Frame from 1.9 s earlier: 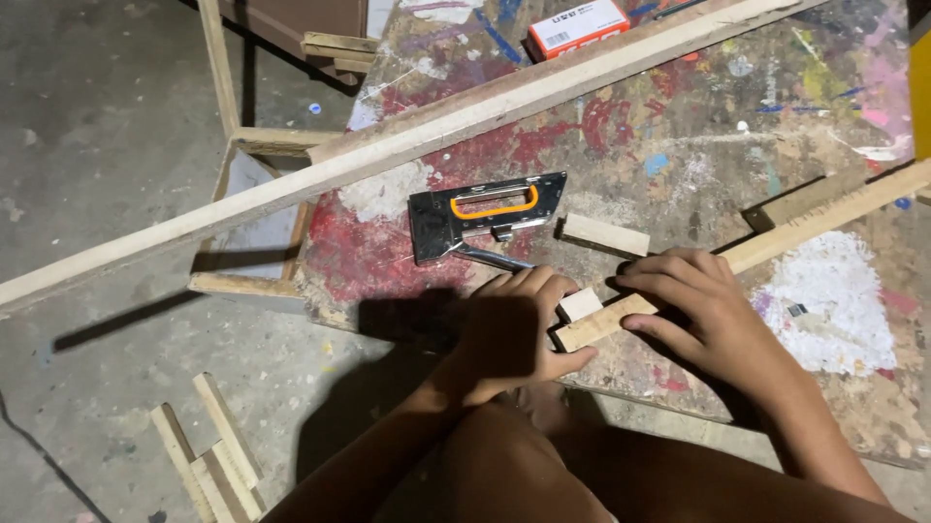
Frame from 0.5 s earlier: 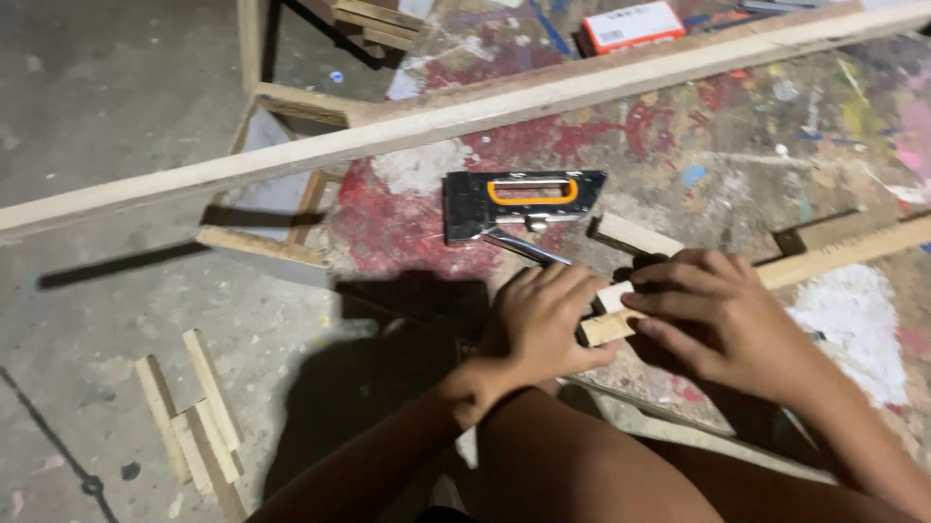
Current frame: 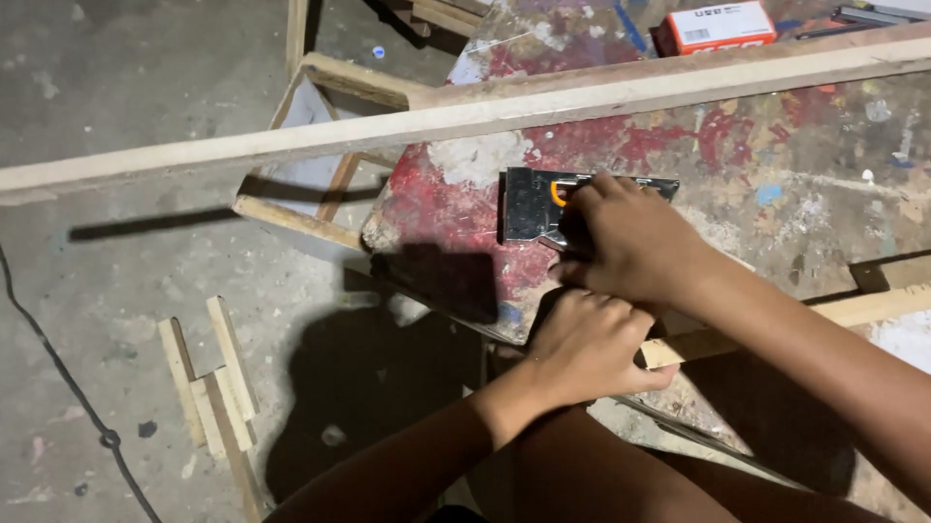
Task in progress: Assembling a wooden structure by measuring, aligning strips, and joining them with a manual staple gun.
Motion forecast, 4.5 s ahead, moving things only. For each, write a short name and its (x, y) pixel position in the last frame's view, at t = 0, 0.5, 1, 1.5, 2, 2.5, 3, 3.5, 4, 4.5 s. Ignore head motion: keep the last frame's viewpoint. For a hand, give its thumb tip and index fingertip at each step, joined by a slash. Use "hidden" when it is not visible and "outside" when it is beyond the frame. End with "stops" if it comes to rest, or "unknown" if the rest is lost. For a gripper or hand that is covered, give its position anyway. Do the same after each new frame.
black and orange staple gun: (579, 208) (807, 230) (784, 364) (730, 345) (716, 328) (726, 330) (738, 333) stops
wooden strip with attached blocks: (864, 309) (893, 315) (893, 304) outside outside outside outside outside outside outside
small pale wooden block: (675, 328) (676, 337) (673, 330) (679, 330) (690, 320) stops
left hand: (667, 368)/(629, 338) (665, 381)/(643, 322) (668, 383)/(650, 315) (674, 374)/(666, 310) (694, 367)/(684, 310) (696, 365)/(682, 313) (695, 368)/(682, 317) (688, 372)/(678, 313) stops
right hand: (567, 278)/(582, 217) (875, 281)/(798, 209) (817, 398)/(783, 349) (779, 358)/(768, 317) (784, 341)/(779, 317) (784, 345)/(793, 323) (765, 369)/(807, 337) (801, 342)/(819, 342) (753, 371)/(821, 349) (734, 380)/(832, 348)

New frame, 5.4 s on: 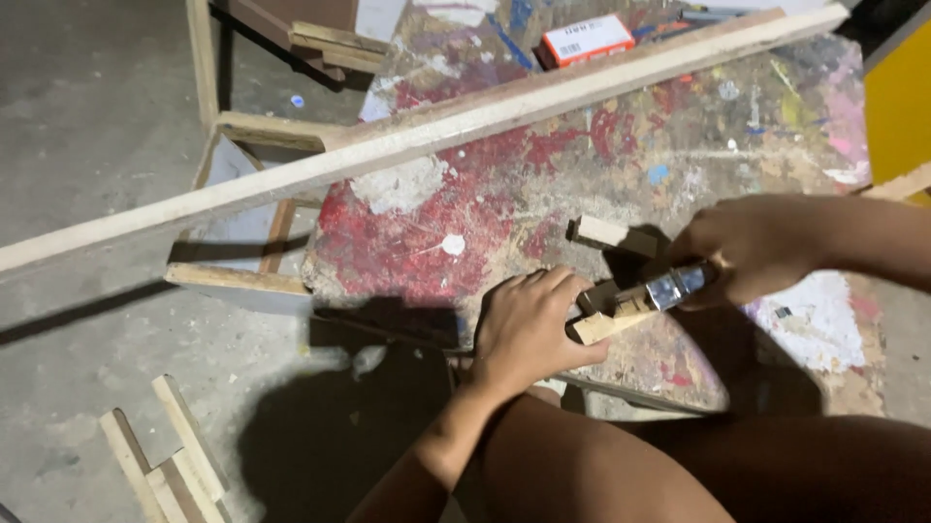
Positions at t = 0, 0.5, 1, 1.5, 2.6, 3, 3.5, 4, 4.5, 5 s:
wooden strip with attached blocks: (800, 230) (813, 224) (805, 226) (797, 225) (798, 228) (797, 230) (793, 230) (781, 234) stops
left hand: (607, 338)/(582, 280) (607, 335)/(579, 282) (605, 334)/(577, 290) (603, 335)/(573, 296) (604, 337)/(571, 280) (605, 339)/(573, 279) (605, 339)/(569, 287) (609, 343)/(574, 282) stops
right hand: (699, 304)/(673, 291) (701, 296)/(693, 287) (726, 289)/(707, 285) (684, 310)/(655, 282) (689, 303)/(671, 293) (691, 300)/(687, 292) (693, 313)/(661, 279) (681, 317)/(654, 287) (690, 321)/(688, 295) (690, 318)/(697, 295)

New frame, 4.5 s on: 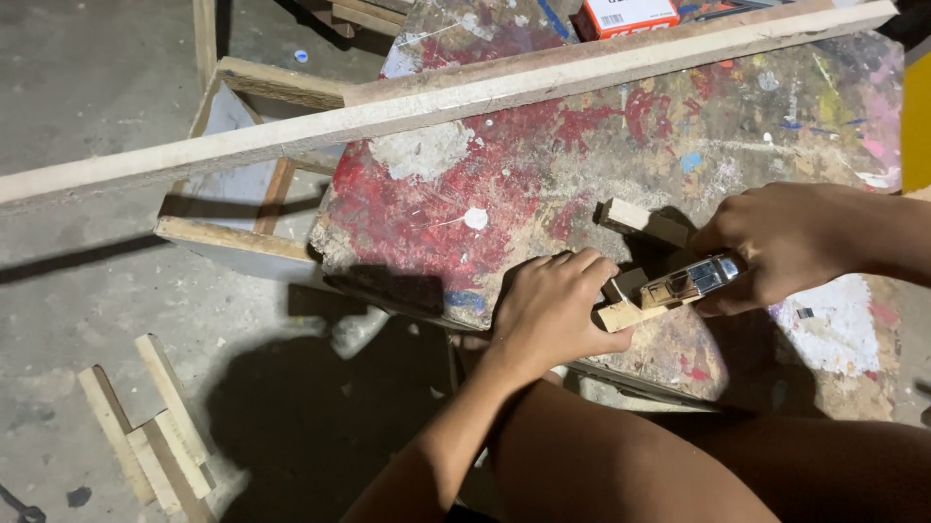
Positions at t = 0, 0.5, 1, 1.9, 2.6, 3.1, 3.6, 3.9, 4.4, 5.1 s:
black and orange staple gun: (692, 279) (692, 275) (697, 278) (685, 269) (691, 284) (698, 261) (693, 267) (692, 269) (691, 269) (716, 254)
wooden strip with attached blocks: (829, 232) (828, 230) (828, 234) (878, 231) (840, 227) (864, 225) (854, 223) (852, 224) (847, 224) (845, 236)
right hand: (717, 316)/(716, 289) (717, 313)/(725, 291) (705, 313)/(691, 272) (715, 293)/(731, 277) (692, 316)/(709, 280) (729, 304)/(721, 288) (725, 285)/(744, 279) (724, 285)/(738, 282) (707, 301)/(687, 274) (736, 296)/(745, 268)

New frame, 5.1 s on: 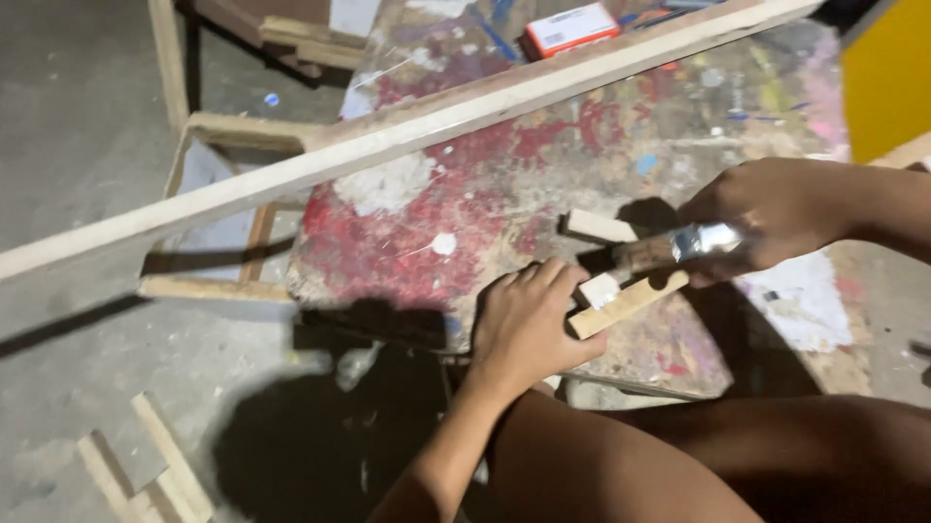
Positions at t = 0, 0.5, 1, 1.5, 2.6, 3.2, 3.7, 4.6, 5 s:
black and orange staple gun: (681, 247) outside (732, 280) (670, 280) (668, 264) (666, 259) (669, 261) (913, 133) (892, 155)
wooden strip with attached blocks: (790, 218) (840, 208) (839, 206) (836, 205) (836, 202) (833, 199) (771, 202) (824, 197) (828, 175)
small pale wooden block: (598, 289) (610, 284) (607, 282) (605, 284) (604, 285) (605, 286) (593, 286) (605, 276) (619, 303)
left hand: (603, 335)/(577, 275) (620, 328)/(605, 253) (615, 323)/(604, 267) (608, 325)/(600, 271) (611, 328)/(600, 267) (615, 326)/(596, 271) (604, 326)/(588, 265) (608, 314)/(599, 255) (638, 304)/(629, 266)
right hand: (704, 285)/(711, 257) (906, 252)/outside (796, 305)/(769, 284) (719, 293)/(709, 278) (714, 278)/(718, 266) (690, 285)/(709, 264) (681, 293)/(676, 270) (876, 196)/(907, 169) (878, 211)/(898, 195)

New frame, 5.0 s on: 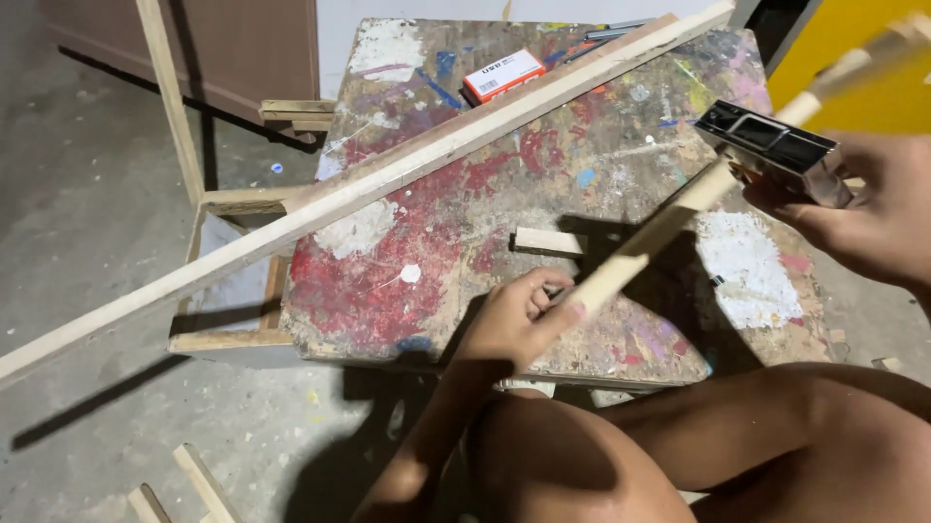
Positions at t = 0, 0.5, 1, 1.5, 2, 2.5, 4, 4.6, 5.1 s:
black and orange staple gun: (771, 153) (763, 162) (667, 260) (641, 276) (610, 303) (593, 286) (592, 294) (601, 286) (594, 282)
wooden strip with attached blocks: (719, 177) (694, 175) (686, 169) (671, 171) (661, 171) (659, 169) (647, 167) stops
small pale wooden block: (560, 314) (580, 345) (563, 333) (560, 330) (561, 319) stops
left hand: (571, 313)/(566, 278) (570, 312)/(561, 314) (555, 342)/(550, 301) (578, 332)/(543, 285) (565, 333)/(541, 281) (564, 331)/(543, 291) (564, 332)/(541, 294) (570, 331)/(547, 288) (566, 331)/(546, 282)
right hand: (769, 204)/(784, 187) (748, 212)/(810, 216) (704, 288)/(696, 278) (692, 295)/(661, 255) (675, 301)/(632, 271) (636, 290)/(608, 265) (618, 322)/(591, 277) (624, 304)/(603, 279) (604, 308)/(612, 282)

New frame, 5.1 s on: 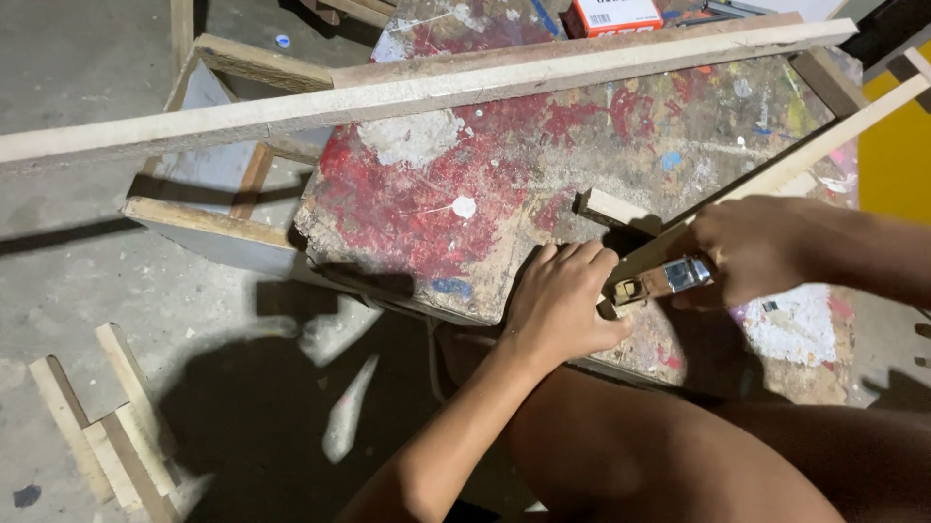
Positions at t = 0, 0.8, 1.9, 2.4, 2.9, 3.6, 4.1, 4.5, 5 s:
black and orange staple gun: (668, 279) (671, 281) (709, 284) (669, 280) (672, 278) (666, 277) (690, 269) stops
wooden strip with attached blocks: (772, 176) (761, 179) (772, 187) (769, 181) (777, 177) (762, 177) (793, 172) (792, 175) (783, 176)
right hand: (676, 308)/(681, 284) (695, 306)/(680, 286) (735, 313)/(731, 298) (704, 304)/(678, 275) (701, 308)/(683, 285) (683, 296)/(677, 277) (714, 304)/(692, 288) (715, 296)/(693, 282) (716, 300)/(715, 291)

